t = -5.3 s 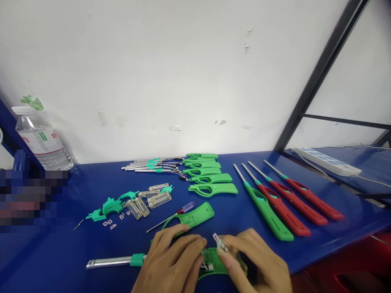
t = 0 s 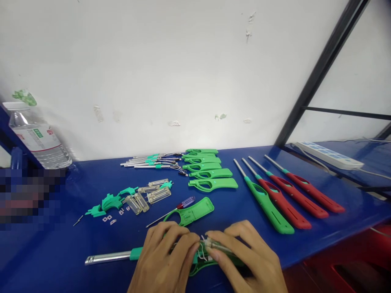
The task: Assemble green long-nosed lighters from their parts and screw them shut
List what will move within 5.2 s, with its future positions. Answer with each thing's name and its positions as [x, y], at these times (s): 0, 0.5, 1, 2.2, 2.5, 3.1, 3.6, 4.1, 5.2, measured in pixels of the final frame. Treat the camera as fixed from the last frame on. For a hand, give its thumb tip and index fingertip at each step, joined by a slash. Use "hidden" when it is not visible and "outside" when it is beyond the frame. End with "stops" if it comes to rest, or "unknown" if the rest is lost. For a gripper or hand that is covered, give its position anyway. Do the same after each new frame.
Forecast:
metal nozzle tube with teal collar: [129, 255] [129, 255] [128, 255] [129, 255] [128, 255] [161, 248] [165, 248] [104, 249] [118, 254]
clear plastic fuel tank: [221, 247] [221, 250] [220, 250] [220, 250] [223, 245] [222, 243] [220, 242] [220, 241] [220, 257]
left hand: [187, 243]/[199, 242] [191, 244]/[202, 248] [191, 243]/[202, 249] [191, 244]/[201, 250] [189, 243]/[203, 236] [151, 243]/[159, 259] [148, 245]/[165, 263] [155, 243]/[165, 259] [165, 246]/[177, 261]
right hand: [213, 244]/[207, 238] [213, 246]/[206, 239] [212, 248]/[205, 241] [212, 250]/[206, 243] [214, 244]/[208, 232] [212, 242]/[211, 243] [211, 241]/[208, 241] [212, 241]/[207, 240] [206, 257]/[208, 251]

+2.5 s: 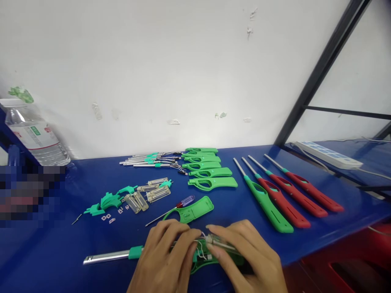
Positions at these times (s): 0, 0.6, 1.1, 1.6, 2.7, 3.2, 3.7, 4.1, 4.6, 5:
metal nozzle tube with teal collar: [128, 254] [161, 247] [164, 246] [103, 248] [117, 252] stops
clear plastic fuel tank: [222, 244] [221, 242] [220, 241] [219, 240] [220, 256] [221, 254] [220, 258] [219, 262] [220, 257] [225, 252]
left hand: [189, 241]/[203, 235] [150, 241]/[158, 258] [147, 244]/[164, 261] [155, 242]/[165, 258] [164, 244]/[176, 259] [168, 242]/[178, 260] [168, 243]/[178, 262] [165, 243]/[179, 261] [167, 243]/[179, 258] [161, 252]/[183, 253]
right hand: [214, 243]/[208, 231] [212, 241]/[211, 241] [211, 240]/[207, 240] [211, 240]/[207, 239] [206, 256]/[208, 250] [209, 255]/[209, 248] [212, 263]/[211, 254] [211, 267]/[209, 260] [211, 253]/[208, 253] [216, 245]/[211, 250]

